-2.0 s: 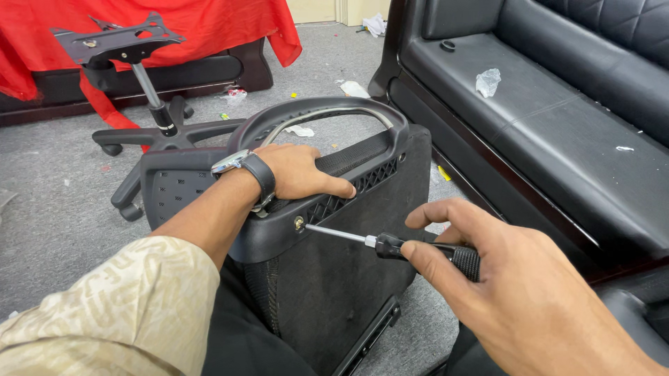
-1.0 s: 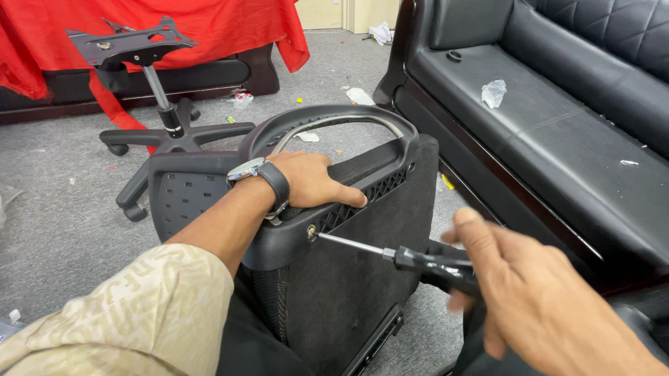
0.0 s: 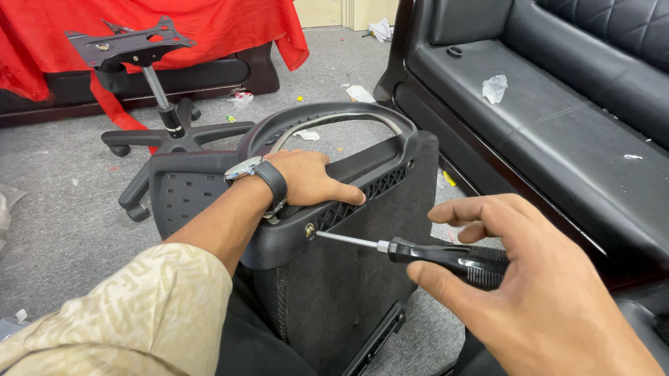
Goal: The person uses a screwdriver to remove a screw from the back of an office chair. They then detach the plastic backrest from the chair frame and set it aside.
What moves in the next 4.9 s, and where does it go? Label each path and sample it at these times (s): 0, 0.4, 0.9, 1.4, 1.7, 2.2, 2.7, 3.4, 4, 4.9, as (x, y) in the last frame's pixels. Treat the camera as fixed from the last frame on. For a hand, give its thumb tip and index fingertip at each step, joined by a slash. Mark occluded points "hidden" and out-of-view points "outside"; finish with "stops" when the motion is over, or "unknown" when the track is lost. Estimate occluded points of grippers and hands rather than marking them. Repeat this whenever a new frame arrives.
black-handled screwdriver: (412, 252) (404, 273) (406, 265) (407, 274) (411, 268) (413, 269) (420, 257) (412, 270) (412, 267) (416, 285)
right hand: (431, 268)/(443, 221) (450, 266)/(445, 278) (464, 245)/(451, 277) (438, 274)/(460, 319) (430, 285)/(446, 284) (432, 298)/(440, 266) (486, 236)/(449, 253) (443, 269)/(453, 311) (434, 309)/(441, 268) (478, 275)/(461, 342)

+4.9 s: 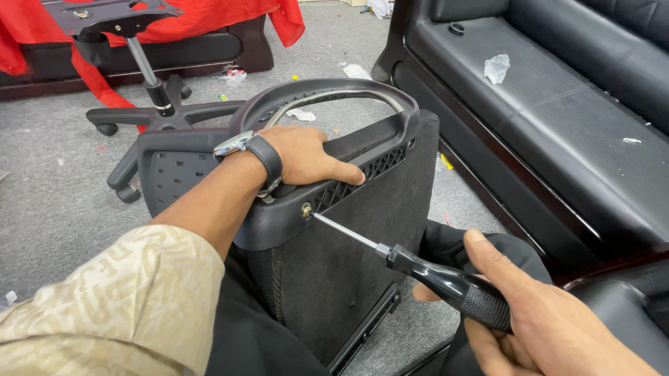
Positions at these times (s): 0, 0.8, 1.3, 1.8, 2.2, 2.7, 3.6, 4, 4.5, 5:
black-handled screwdriver: (414, 266) (413, 260) (406, 276) (415, 277) (412, 267) (406, 252) (416, 265) (412, 263) (409, 252) (419, 251)
right hand: (477, 256)/(457, 322) (422, 286)/(432, 249) (445, 297)/(436, 256) (459, 269)/(411, 309) (447, 265)/(435, 293) (428, 291)/(422, 242) (455, 235)/(398, 284) (441, 270)/(431, 297) (444, 294)/(432, 244) (477, 245)/(463, 258)

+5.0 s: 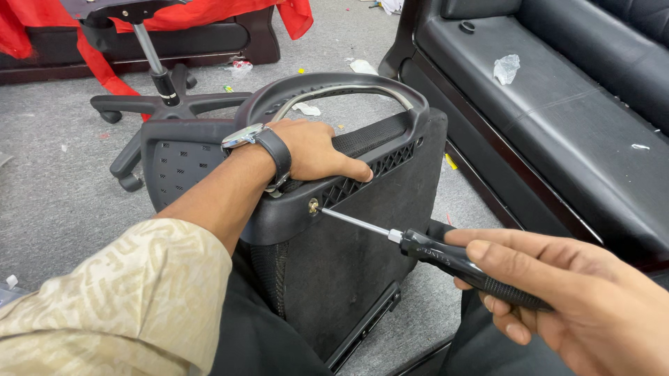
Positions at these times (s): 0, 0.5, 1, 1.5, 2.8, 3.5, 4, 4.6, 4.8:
black-handled screwdriver: (426, 250) (431, 260) (428, 258) (422, 255) (414, 258) (428, 260) (423, 252) (417, 252) (430, 244)
right hand: (487, 246)/(471, 259) (484, 258)/(435, 289) (437, 278)/(435, 243) (464, 291)/(442, 234) (438, 296)/(438, 252) (469, 243)/(423, 274) (454, 274)/(446, 269) (477, 252)/(463, 238) (485, 219)/(459, 232)

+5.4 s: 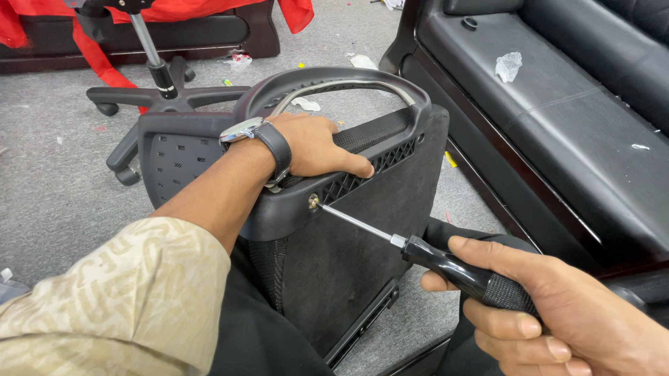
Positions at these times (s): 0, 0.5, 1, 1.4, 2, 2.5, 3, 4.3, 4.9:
black-handled screwdriver: (429, 256) (425, 259) (425, 255) (429, 250) (427, 253) (420, 252) (436, 251) (430, 238) (442, 252)
right hand: (472, 251)/(434, 292) (447, 287)/(449, 260) (463, 300)/(433, 234) (496, 260)/(471, 284) (471, 255)/(458, 289) (448, 298)/(440, 250) (500, 240)/(477, 246) (465, 241)/(465, 220) (496, 229)/(447, 281)

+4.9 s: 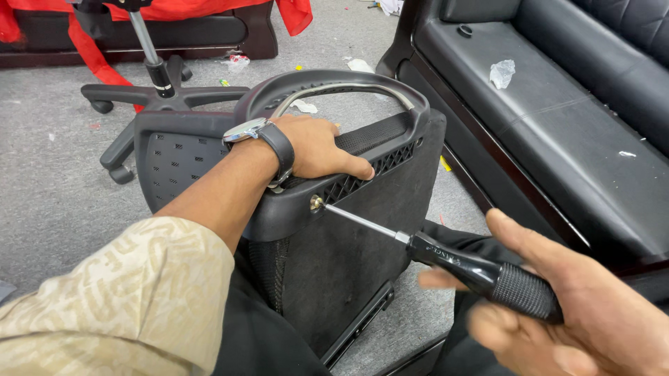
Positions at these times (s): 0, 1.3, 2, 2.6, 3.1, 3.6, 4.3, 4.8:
black-handled screwdriver: (439, 255) (435, 236) (429, 247) (430, 248) (429, 252) (430, 243) (433, 242) (435, 248)
right hand: (492, 233)/(443, 283) (490, 222)/(482, 206) (470, 247)/(464, 245) (443, 278)/(459, 230) (477, 245)/(464, 250) (480, 229)/(470, 245) (464, 240)/(473, 218) (446, 257)/(463, 216)

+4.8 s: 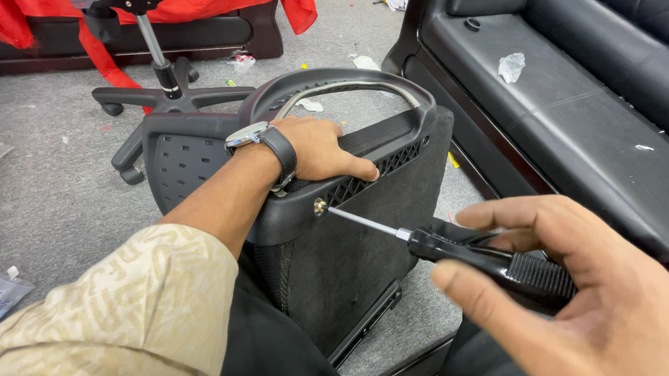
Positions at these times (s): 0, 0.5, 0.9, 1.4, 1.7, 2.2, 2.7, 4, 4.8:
black-handled screwdriver: (443, 249) (440, 242) (450, 236) (440, 250) (445, 245) (435, 252) (446, 242) (430, 254) (431, 255)
right hand: (455, 258)/(472, 217) (486, 226)/(492, 228) (466, 258)/(491, 208) (470, 243)/(482, 220) (466, 258)/(491, 207) (485, 242)/(500, 228) (500, 240)/(491, 219) (474, 246)/(472, 241) (467, 251)/(469, 237)

